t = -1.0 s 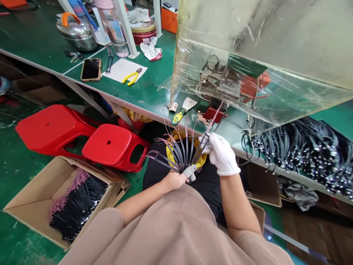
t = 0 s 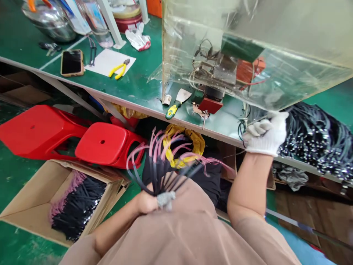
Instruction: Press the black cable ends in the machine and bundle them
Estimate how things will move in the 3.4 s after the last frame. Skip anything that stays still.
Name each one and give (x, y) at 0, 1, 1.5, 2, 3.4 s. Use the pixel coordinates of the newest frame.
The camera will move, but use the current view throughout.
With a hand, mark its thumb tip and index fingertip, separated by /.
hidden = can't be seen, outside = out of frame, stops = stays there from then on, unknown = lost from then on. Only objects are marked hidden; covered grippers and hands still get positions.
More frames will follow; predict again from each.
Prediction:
bundle of black cables with pink wire ends: (170, 146) (155, 135) (158, 129) (156, 132) (146, 135)

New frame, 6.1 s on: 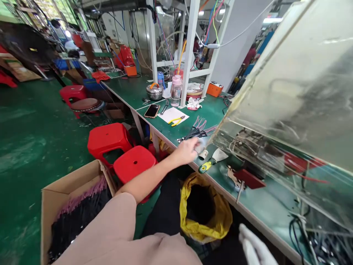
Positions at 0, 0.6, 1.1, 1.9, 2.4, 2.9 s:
bundle of black cables with pink wire ends: (196, 132) (207, 149) stops
scraper with yellow-green handle: (211, 161) (223, 171) (230, 160) (231, 172) (217, 161) (210, 174)
left hand: (200, 146)/(202, 142) (208, 176)/(212, 168) (226, 164)/(227, 157) (225, 175)/(226, 168) (211, 165)/(212, 155) (202, 173)/(202, 165)

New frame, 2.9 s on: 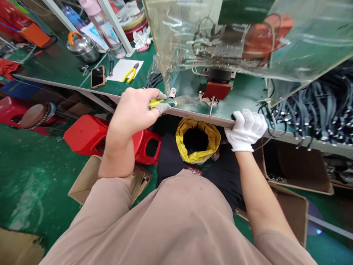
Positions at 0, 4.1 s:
scraper with yellow-green handle: (170, 103) (183, 89)
left hand: (161, 106)/(161, 100) (185, 127)/(198, 127)
right hand: (233, 126)/(234, 114) outside

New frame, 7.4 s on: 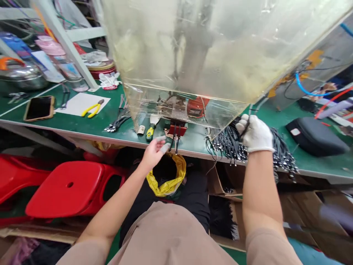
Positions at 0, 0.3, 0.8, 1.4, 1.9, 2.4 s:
bunch of black cables: (175, 140) (177, 137) (177, 143) (97, 166) (93, 165) (98, 163)
pair of black cables: hidden (241, 144) (246, 151) (178, 156) (176, 146) (178, 143)
left hand: (170, 146)/(166, 139) (183, 144)/(179, 143) (182, 162)/(182, 168) (99, 204)/(109, 221) (98, 188)/(115, 197) (98, 188)/(113, 199)

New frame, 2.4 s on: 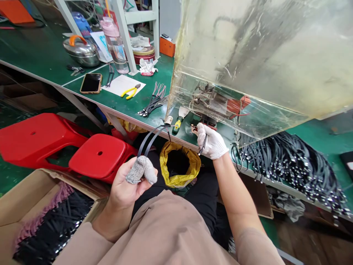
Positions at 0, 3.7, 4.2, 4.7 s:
bunch of black cables: (147, 143) (174, 147) (126, 152) (126, 151)
pair of black cables: hidden (253, 131) (202, 143) (201, 141)
left hand: (144, 165)/(151, 179) (188, 163)/(185, 174) (154, 163)/(156, 174) (156, 163)/(156, 177)
right hand: (201, 126)/(199, 124) (221, 160)/(217, 156) (199, 138)/(197, 140) (201, 125)/(200, 124)

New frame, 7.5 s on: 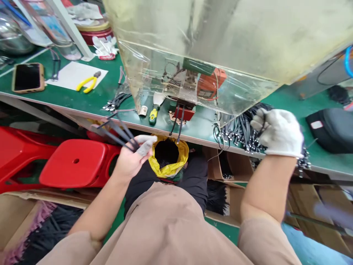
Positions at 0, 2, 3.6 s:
bunch of black cables: (122, 136) hidden (126, 156)
pair of black cables: (261, 125) (184, 131) (182, 133)
right hand: (267, 112)/(267, 115) (180, 137)/(179, 134) (174, 133)/(161, 148)

